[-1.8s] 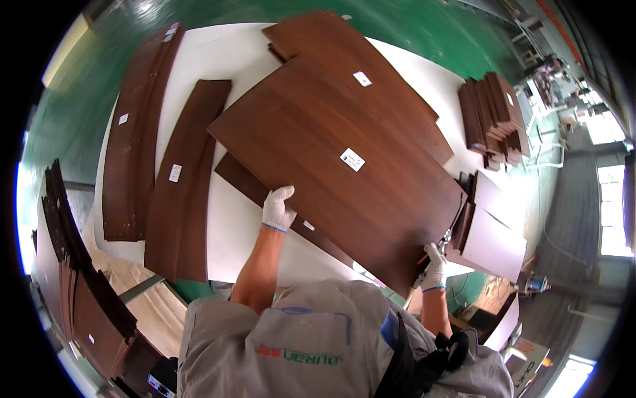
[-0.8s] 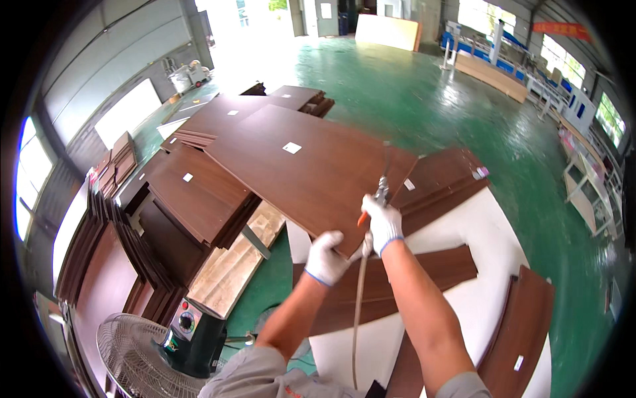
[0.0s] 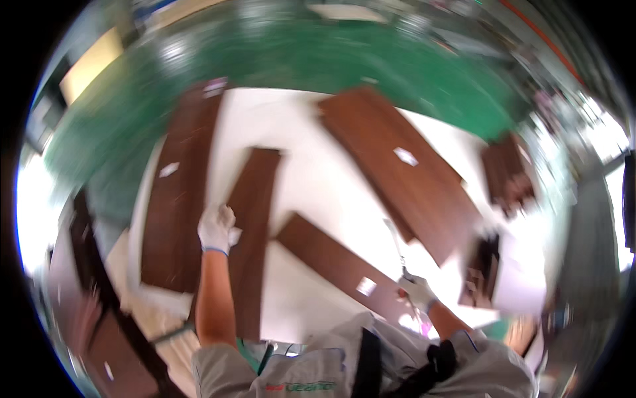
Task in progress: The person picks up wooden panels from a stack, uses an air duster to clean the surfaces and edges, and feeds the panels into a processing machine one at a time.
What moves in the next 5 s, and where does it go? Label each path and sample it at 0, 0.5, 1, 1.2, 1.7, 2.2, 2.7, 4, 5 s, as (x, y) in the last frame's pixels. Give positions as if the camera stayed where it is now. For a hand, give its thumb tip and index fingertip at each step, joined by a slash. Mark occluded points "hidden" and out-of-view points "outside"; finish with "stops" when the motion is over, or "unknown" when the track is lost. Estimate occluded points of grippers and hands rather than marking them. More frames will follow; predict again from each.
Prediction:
air duster gun with hose: (405, 274) (448, 299) (458, 270) (446, 289) (472, 292) (483, 318) (488, 351) (401, 203) (289, 220)
large brown wooden panel: (397, 164) (408, 175) (418, 227) (415, 241) (474, 243) (456, 256) (490, 267) (187, 292) (54, 314)
left hand: (230, 208)/(231, 204) (419, 246)/(416, 251) (374, 294)/(366, 291) (367, 299)/(364, 297) (445, 285)/(436, 273) (381, 277)/(372, 282) (445, 261)/(450, 266) (179, 299)/(166, 282) (78, 275)/(78, 270)
right hand: (401, 281)/(399, 287) (446, 306)/(438, 315) (456, 275)/(452, 277) (441, 296)/(438, 304) (461, 301)/(452, 300) (477, 312)/(465, 311) (483, 356)/(489, 348) (375, 239)/(368, 218) (293, 239)/(291, 234)

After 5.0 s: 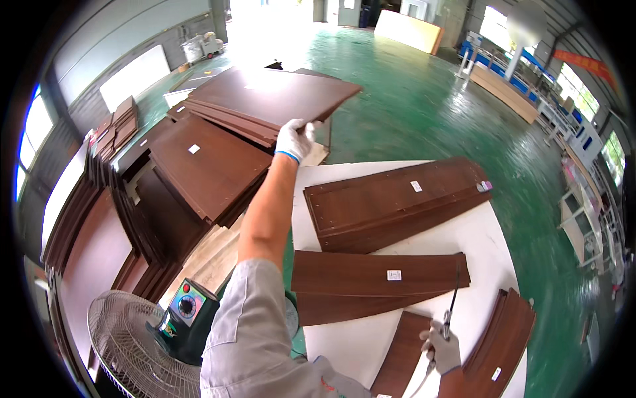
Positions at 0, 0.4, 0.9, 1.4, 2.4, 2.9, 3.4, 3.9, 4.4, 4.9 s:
air duster gun with hose: (446, 323) outside outside outside (459, 338) (408, 310) outside outside outside outside
large brown wooden panel: (273, 95) hidden hidden hidden (270, 112) stops
grooved brown wooden panel: (502, 358) (502, 358) (485, 382) outside (356, 285) (253, 201) (222, 165) stops
bunch of grooved brown wooden panels: hidden hidden hidden (491, 372) (491, 372) (491, 372) (491, 372) (473, 371) (480, 369) (434, 395)
left hand: (309, 124)/(313, 123) (414, 328)/(413, 331) outside outside (318, 310)/(320, 295) (286, 266)/(291, 256) (409, 309)/(415, 309) outside outside outside
right hand: (434, 333)/(432, 329) outside outside outside (449, 346)/(446, 347) (400, 325)/(392, 329) outside outside outside outside

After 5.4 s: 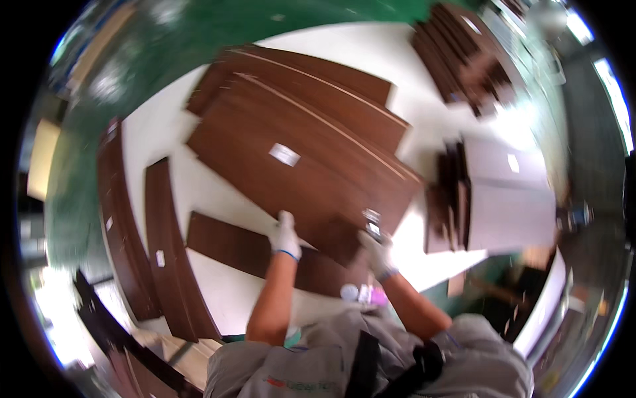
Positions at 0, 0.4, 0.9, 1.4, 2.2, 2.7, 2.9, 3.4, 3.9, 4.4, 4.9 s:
air duster gun with hose: (373, 224) (389, 234) (394, 215) (387, 168) (485, 286) (429, 243) (361, 210) (144, 247) (147, 331) (256, 246) (306, 263)
bunch of grooved brown wooden panels: (303, 164) (285, 170) (309, 160) (303, 118) (344, 222) (251, 269) (202, 292) (149, 321) (140, 363) (138, 382) (141, 385)
left hand: (288, 211)/(290, 216) (273, 215)/(276, 214) (323, 218)/(318, 222) (314, 166)/(305, 169) (268, 202)/(271, 195) (192, 271)/(192, 266) (172, 324)/(172, 317) (172, 366)/(169, 359) (164, 362)/(162, 358) (141, 338)/(142, 338) (141, 355)/(130, 357)
right hand: (364, 234)/(366, 235) (382, 242)/(379, 241) (387, 220)/(385, 227) (379, 171)/(376, 174) (473, 299)/(467, 294) (408, 256)/(403, 249) (357, 226)/(352, 219) (158, 264)/(160, 259) (151, 339)/(153, 337) (247, 246)/(252, 248) (280, 250)/(285, 249)

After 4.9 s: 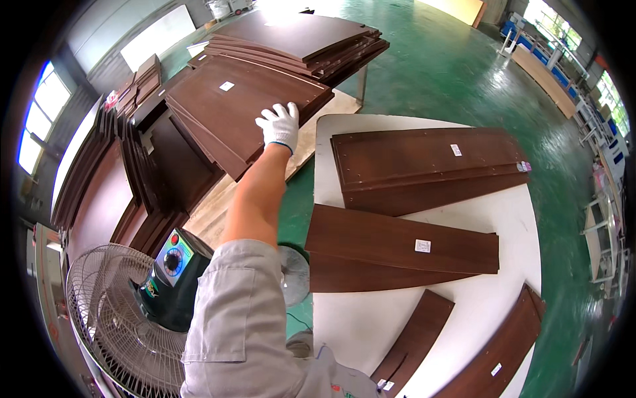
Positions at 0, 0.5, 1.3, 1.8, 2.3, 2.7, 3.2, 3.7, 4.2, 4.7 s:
air duster gun with hose: outside outside outside outside outside (128, 395) outside outside outside outside
bunch of grooved brown wooden panels: (243, 104) (221, 95) hidden hidden hidden hidden hidden hidden hidden hidden
brown wooden panel with drilled holes: (495, 360) (495, 360) (478, 369) outside outside outside outside outside hidden hidden
left hand: (289, 125)/(289, 103) (266, 119)/(255, 100) (431, 383)/(424, 375) (414, 397)/(413, 394) outside outside unknown
right hand: (392, 374)/(390, 375) outside outside outside outside outside outside outside outside outside

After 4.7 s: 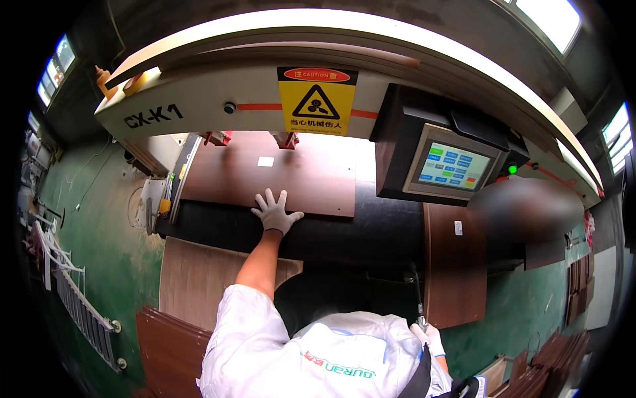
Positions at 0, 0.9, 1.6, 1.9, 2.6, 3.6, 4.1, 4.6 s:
air duster gun with hose: (421, 318) (436, 306) (437, 354) (467, 353) (471, 341) (497, 336) (501, 256) (488, 276)
long brown panel with round sticker: (455, 254) (455, 254) (455, 254) (452, 255) (475, 290) (457, 279) (439, 265) (455, 261)
left hand: (301, 217)/(283, 192) (262, 134)/(253, 124) (270, 159)/(269, 147) (411, 265)/(406, 270) (438, 316)/(432, 322) (416, 282)/(411, 277) (379, 310)/(377, 305) (367, 317)/(368, 313)
right hand: (413, 326)/(416, 333) (428, 314)/(428, 323) (434, 364)/(433, 371) (461, 357)/(454, 366) (468, 344)/(462, 345) (494, 336)/(487, 343) (499, 258)/(500, 263) (484, 280)/(481, 288)

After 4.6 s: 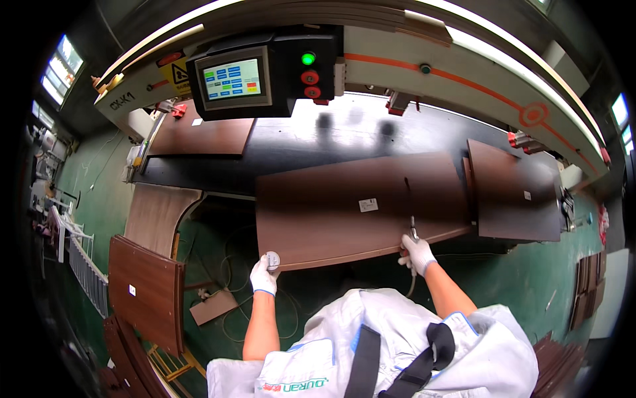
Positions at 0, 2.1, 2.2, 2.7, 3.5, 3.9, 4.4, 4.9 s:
air duster gun with hose: (413, 234) (381, 233) (378, 231) (420, 264) (416, 264) (410, 227) (416, 210) (418, 217)
long brown panel with round sticker: (363, 209) (351, 187) (348, 189) stops
left hand: (263, 257)/(267, 254) (316, 268)/(321, 266) (309, 269)/(318, 268) (283, 259)/(288, 257) (282, 330)/(284, 334) (302, 312)/(306, 316) (306, 334)/(308, 337) (309, 313)/(312, 318)
right hand: (404, 238)/(403, 249) (374, 242)/(378, 255) (372, 242)/(375, 254) (414, 276)/(416, 282) (410, 272)/(415, 277) (401, 236)/(404, 240) (410, 219)/(414, 220) (413, 223)/(417, 219)

